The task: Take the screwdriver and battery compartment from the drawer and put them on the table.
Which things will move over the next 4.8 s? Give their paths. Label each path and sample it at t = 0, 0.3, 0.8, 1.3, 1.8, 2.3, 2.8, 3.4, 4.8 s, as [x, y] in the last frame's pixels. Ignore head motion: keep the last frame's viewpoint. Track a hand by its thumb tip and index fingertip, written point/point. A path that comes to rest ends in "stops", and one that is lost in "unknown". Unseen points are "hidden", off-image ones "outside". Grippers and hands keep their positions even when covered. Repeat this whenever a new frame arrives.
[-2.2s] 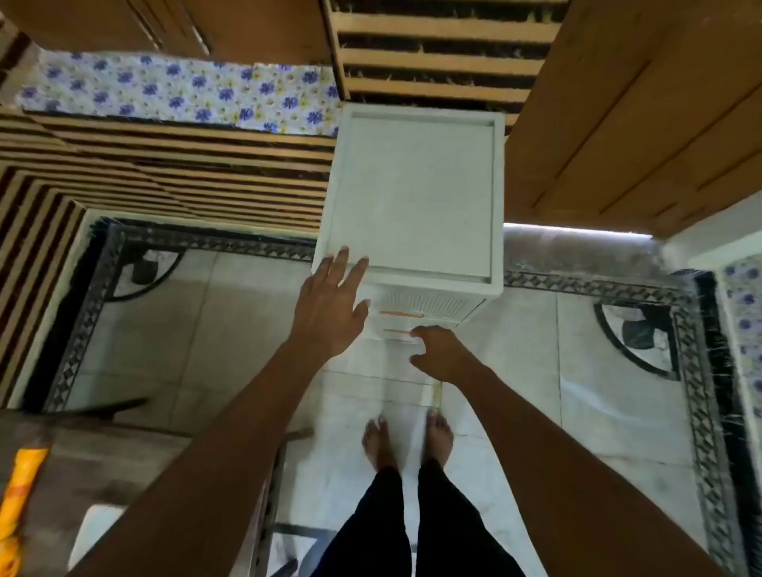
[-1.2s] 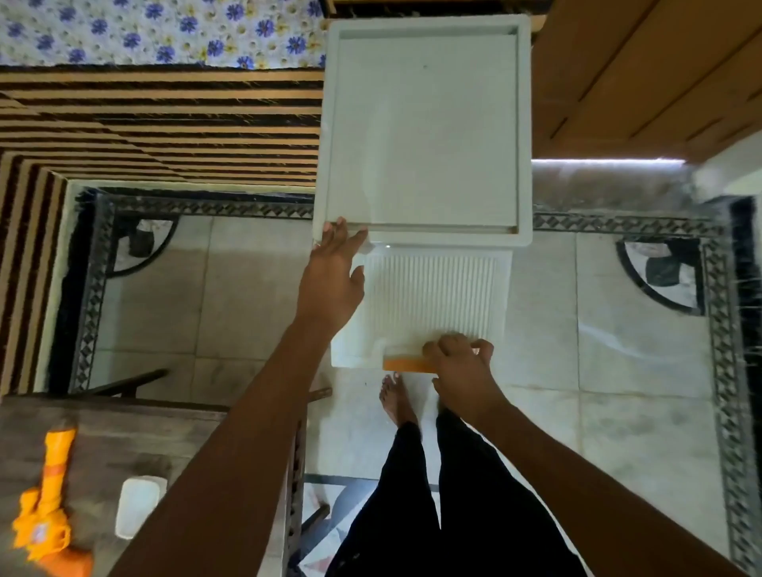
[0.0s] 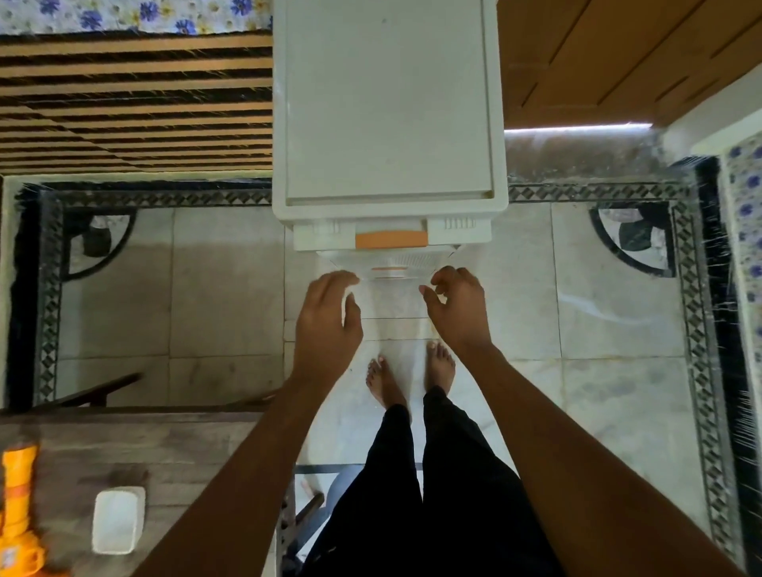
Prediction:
white ribbed drawer flap with orange handle: [392, 234] [392, 234] [392, 234] [392, 234] [392, 234] [392, 234] [392, 234] [395, 267] [392, 239]
yellow screwdriver: hidden hidden hidden hidden [383, 316] [351, 146] [349, 132] [347, 142] [347, 142]
small blue container of batteries: hidden hidden hidden [432, 267] [448, 301] [439, 161] [430, 133] stops
left hand: [344, 297]/[352, 279] [366, 275]/[359, 252] unknown
right hand: [424, 289]/[434, 285] [423, 248]/[425, 261] unknown

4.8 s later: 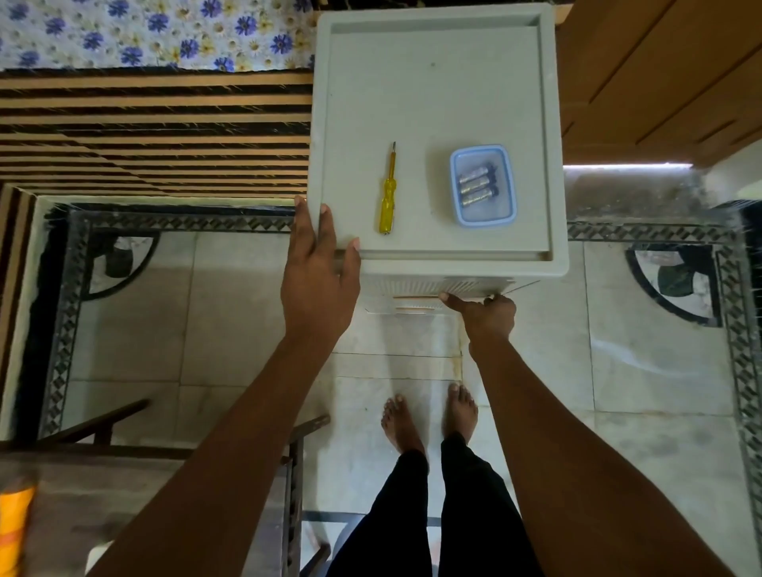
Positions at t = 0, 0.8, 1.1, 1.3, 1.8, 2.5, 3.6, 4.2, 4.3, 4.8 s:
yellow screwdriver: [388, 190] [392, 187] [395, 186] [388, 215] [251, 474] outside outside outside outside outside
small blue container of batteries: [482, 186] [482, 186] [477, 188] [471, 204] [345, 415] outside outside outside outside outside
left hand: [351, 241]/[319, 209] [397, 210]/[371, 197] [397, 201]/[381, 197] [391, 232]/[385, 234] [282, 494]/[277, 524] outside outside outside outside outside
right hand: [443, 294]/[483, 296] [511, 219]/[526, 220] [478, 188]/[504, 205] [482, 202]/[508, 216] [363, 420]/[422, 445] outside outside outside outside outside

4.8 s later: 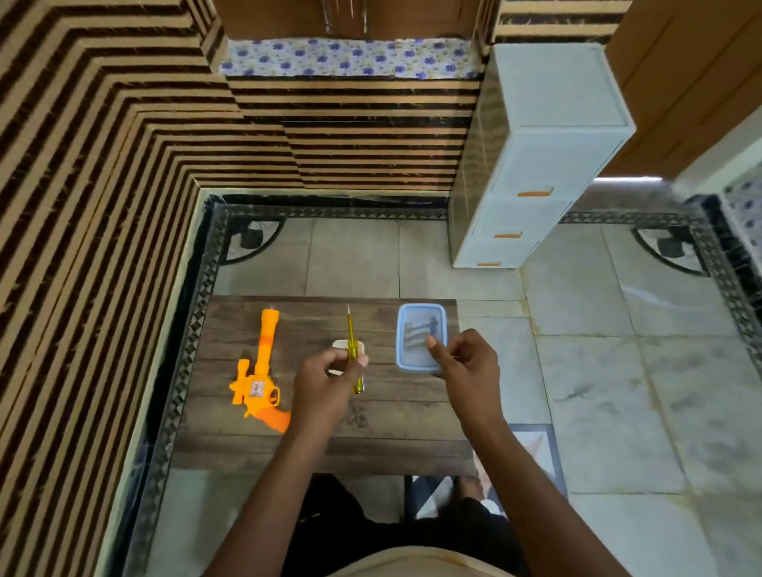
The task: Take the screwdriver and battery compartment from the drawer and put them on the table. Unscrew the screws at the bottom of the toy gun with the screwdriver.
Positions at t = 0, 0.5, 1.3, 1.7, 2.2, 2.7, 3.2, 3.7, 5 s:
yellow screwdriver: [354, 347] [301, 327] [311, 349] [311, 352] [308, 416] [299, 417] [300, 382] [311, 386] [292, 389]
small blue container of batteries: [421, 337] [366, 334] [393, 353] stops
left hand: [363, 355]/[362, 358] [306, 333]/[305, 340] [318, 352]/[315, 357] [318, 354]/[314, 358] [310, 417]/[305, 421] [282, 421]/[285, 428] [267, 392]/[231, 385] [274, 388]/[253, 384] [283, 385]/[282, 380]
right hand: [431, 337]/[445, 355] [374, 332]/[381, 347] [404, 352]/[405, 360] [398, 363]/[403, 364] [332, 416]/[319, 395] [313, 412]/[313, 410] [297, 384]/[297, 387] [308, 385]/[308, 379] [291, 394]/[290, 379]

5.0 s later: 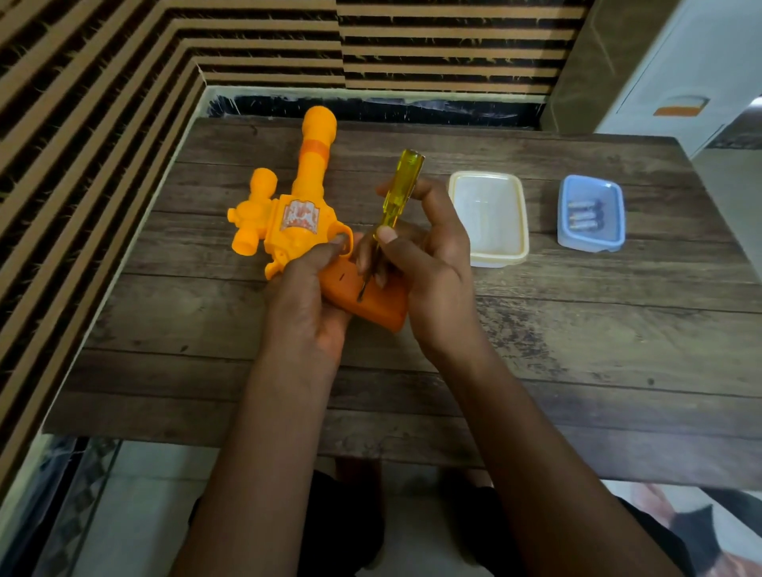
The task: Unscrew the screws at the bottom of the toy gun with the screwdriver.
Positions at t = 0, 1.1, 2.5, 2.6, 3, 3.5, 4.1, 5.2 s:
yellow screwdriver: [388, 222] [370, 246] [364, 262] [368, 260] [365, 270] [369, 265] [366, 271] [364, 279]
left hand: [348, 241]/[342, 244] [359, 254]/[348, 233] [362, 251]/[348, 237] [364, 253]/[349, 236] [356, 255]/[352, 243] [362, 261]/[350, 241] [348, 256]/[347, 243] [364, 266]/[353, 246]
right hand: [386, 231]/[383, 197] [355, 249]/[361, 202] [374, 259]/[348, 211] [384, 259]/[361, 187] [366, 252]/[359, 221] [365, 251]/[362, 222] [367, 255]/[359, 234] [347, 259]/[346, 243]

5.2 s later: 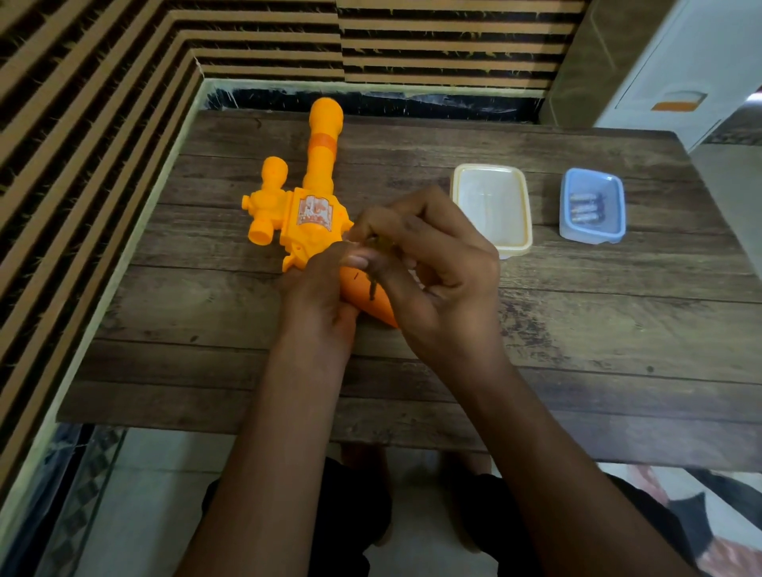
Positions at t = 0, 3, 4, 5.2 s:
yellow screwdriver: [375, 268] [385, 264] [393, 259] [380, 259]
left hand: [374, 255]/[362, 237] [355, 249]/[351, 228] [360, 245]/[352, 231] [363, 241]/[350, 228]
right hand: [359, 248]/[358, 233] [391, 246]/[367, 215] [406, 236]/[391, 216] [381, 233]/[368, 219]

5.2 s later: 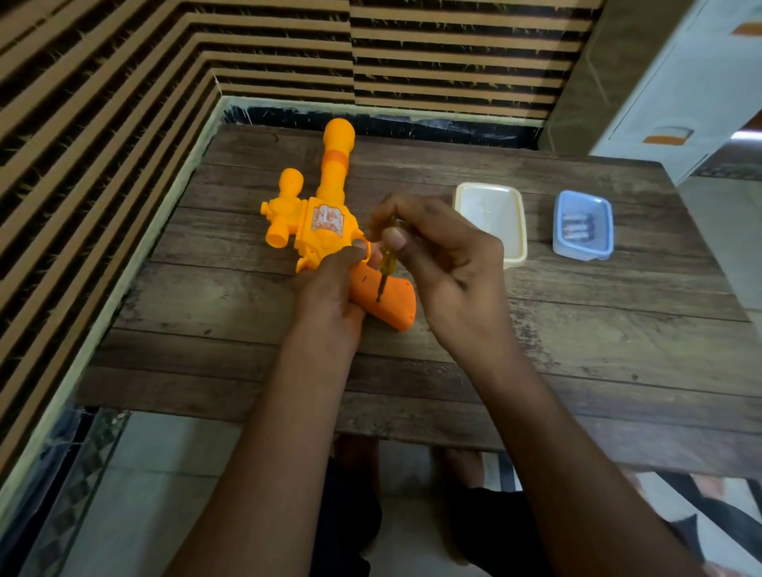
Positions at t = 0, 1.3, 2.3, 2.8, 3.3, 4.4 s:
right hand: [390, 237]/[379, 224] [398, 230]/[389, 204] [388, 230]/[391, 206] [394, 227]/[391, 193] [402, 222]/[395, 195] [396, 227]/[391, 202]

